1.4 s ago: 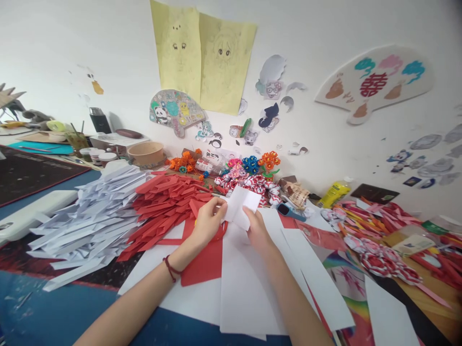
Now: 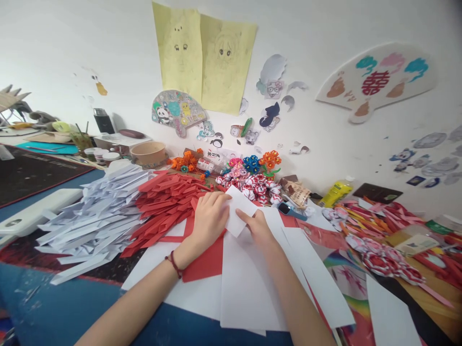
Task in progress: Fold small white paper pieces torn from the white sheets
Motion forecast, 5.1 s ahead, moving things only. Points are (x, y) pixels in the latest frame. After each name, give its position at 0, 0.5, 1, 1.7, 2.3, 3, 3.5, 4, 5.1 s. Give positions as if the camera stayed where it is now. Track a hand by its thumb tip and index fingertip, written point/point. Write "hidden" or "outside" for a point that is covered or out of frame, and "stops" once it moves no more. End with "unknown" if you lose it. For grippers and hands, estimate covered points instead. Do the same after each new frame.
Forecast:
small white paper piece: (239, 210) (244, 208) (244, 211) (242, 220) (246, 222) (238, 226) (240, 222) (243, 222) (238, 217)
left hand: (227, 207)/(231, 199) (236, 213)/(239, 201) (236, 214)/(239, 213) (236, 214)/(236, 218) (235, 215)/(233, 221) (232, 211)/(231, 213) (230, 209)/(230, 213) (231, 206)/(230, 209) (227, 202)/(227, 209)
right hand: (238, 210)/(236, 202) (241, 209)/(237, 202) (238, 211)/(236, 208) (241, 209)/(242, 211) (250, 205)/(254, 211) (236, 214)/(236, 215) (240, 213)/(240, 213) (245, 210)/(245, 211) (249, 212)/(251, 217)

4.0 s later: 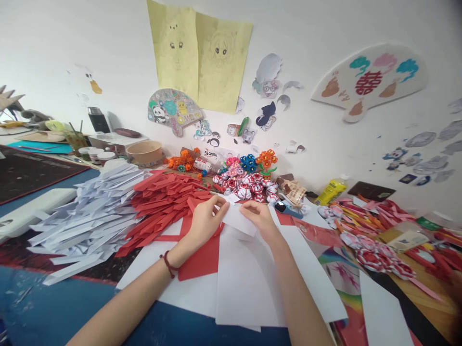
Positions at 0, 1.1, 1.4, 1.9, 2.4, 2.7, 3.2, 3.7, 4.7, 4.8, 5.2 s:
small white paper piece: (239, 220) (234, 216) (233, 215) (235, 226) (239, 230) (238, 231) (238, 229) (239, 230) (237, 226) (236, 227) (234, 222)
left hand: (227, 204)/(226, 207) (223, 201)/(223, 207) (223, 201)/(222, 208) (231, 209)/(231, 214) (233, 211)/(229, 220) (232, 211)/(229, 219) (232, 210)/(230, 218) (232, 211)/(228, 221) (229, 210)/(224, 221) stops
right hand: (240, 209)/(241, 210) (245, 210)/(247, 215) (244, 209)/(249, 215) (235, 214)/(234, 217) (236, 216)/(237, 220) (236, 217)/(237, 222) (236, 215)/(235, 219) (236, 216)/(237, 221) stops

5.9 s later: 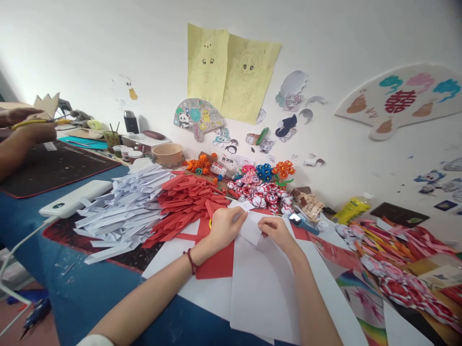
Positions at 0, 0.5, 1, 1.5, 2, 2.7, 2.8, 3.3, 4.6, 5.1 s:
small white paper piece: (250, 228) (252, 228) (251, 227) (250, 225) (246, 218) (250, 229) (251, 228) (276, 217) (246, 212) (246, 214)
left hand: (246, 213)/(239, 224) (246, 213)/(241, 222) (245, 212)/(241, 222) (242, 207)/(240, 215) (239, 203)/(239, 207) (244, 223)/(246, 226) (244, 223)/(245, 226) (235, 214)/(235, 218) (241, 217)/(245, 212) (238, 220)/(240, 215)
right hand: (259, 226)/(260, 231) (260, 226)/(260, 232) (262, 226)/(261, 232) (265, 227)/(264, 232) (257, 215)/(254, 217) (253, 218)/(250, 224) (255, 218)/(251, 224) (293, 209)/(290, 213) (252, 219)/(251, 200) (246, 218)/(246, 203)

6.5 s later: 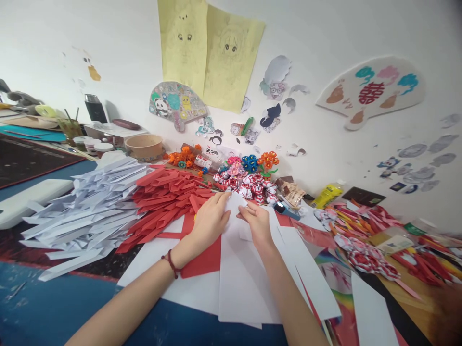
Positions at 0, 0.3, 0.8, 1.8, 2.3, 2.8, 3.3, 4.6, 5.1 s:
small white paper piece: (236, 206) (238, 209) (236, 210) (236, 216) (233, 216) (235, 219) (234, 226) (232, 230) (232, 235)
left hand: (228, 210)/(232, 194) (230, 210)/(236, 205) (239, 213)/(239, 201) (239, 209)/(232, 223) (230, 202)/(229, 205) (233, 202)/(232, 203) (236, 206)/(234, 206) (236, 208)/(235, 211) (236, 210)/(235, 213)
right hand: (240, 206)/(239, 200) (242, 205)/(240, 205) (240, 205)/(238, 203) (243, 205)/(242, 208) (249, 204)/(249, 209) (243, 206)/(240, 207) (241, 208)/(238, 210) (240, 210)/(236, 213) (239, 211)/(236, 215)

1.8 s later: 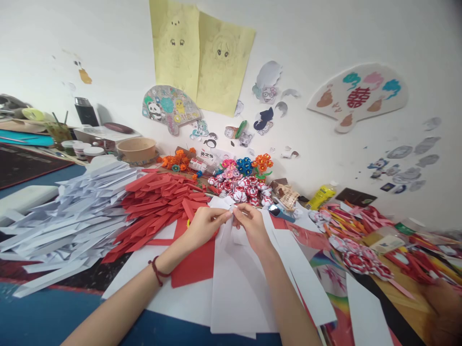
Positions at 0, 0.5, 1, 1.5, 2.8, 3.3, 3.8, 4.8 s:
small white paper piece: (229, 221) (226, 220) (228, 224) (226, 231) (224, 235) (225, 240) stops
left hand: (231, 213)/(224, 228) (223, 206)/(222, 210) (226, 207)/(225, 207) (228, 210)/(226, 211) (228, 213)/(227, 215) (228, 215)/(228, 217) (225, 212)/(227, 213) (222, 213)/(222, 214)

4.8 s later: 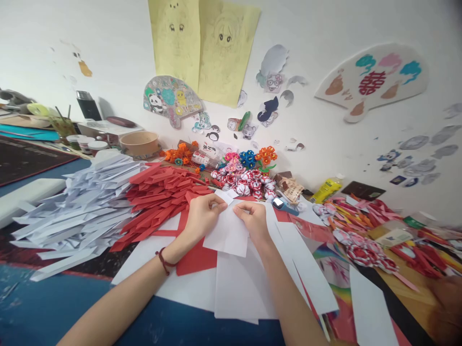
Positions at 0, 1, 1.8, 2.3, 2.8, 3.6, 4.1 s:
small white paper piece: (228, 231) (229, 212) (231, 213) (227, 203) (234, 200) (236, 199) (259, 193)
small white torn paper half: hidden hidden hidden hidden (222, 199) (224, 198) (215, 187)
left hand: (225, 205)/(224, 207) (225, 200)/(223, 202) (226, 200)/(222, 202) (222, 193)/(219, 197) (226, 199)/(224, 203) (225, 202)/(220, 208) (219, 193)/(213, 201)
right hand: (235, 208)/(234, 211) (235, 205)/(234, 205) (238, 204)/(242, 211) (239, 202)/(240, 192) (241, 202)/(240, 201) (243, 201)/(244, 206) (256, 196)/(257, 201)

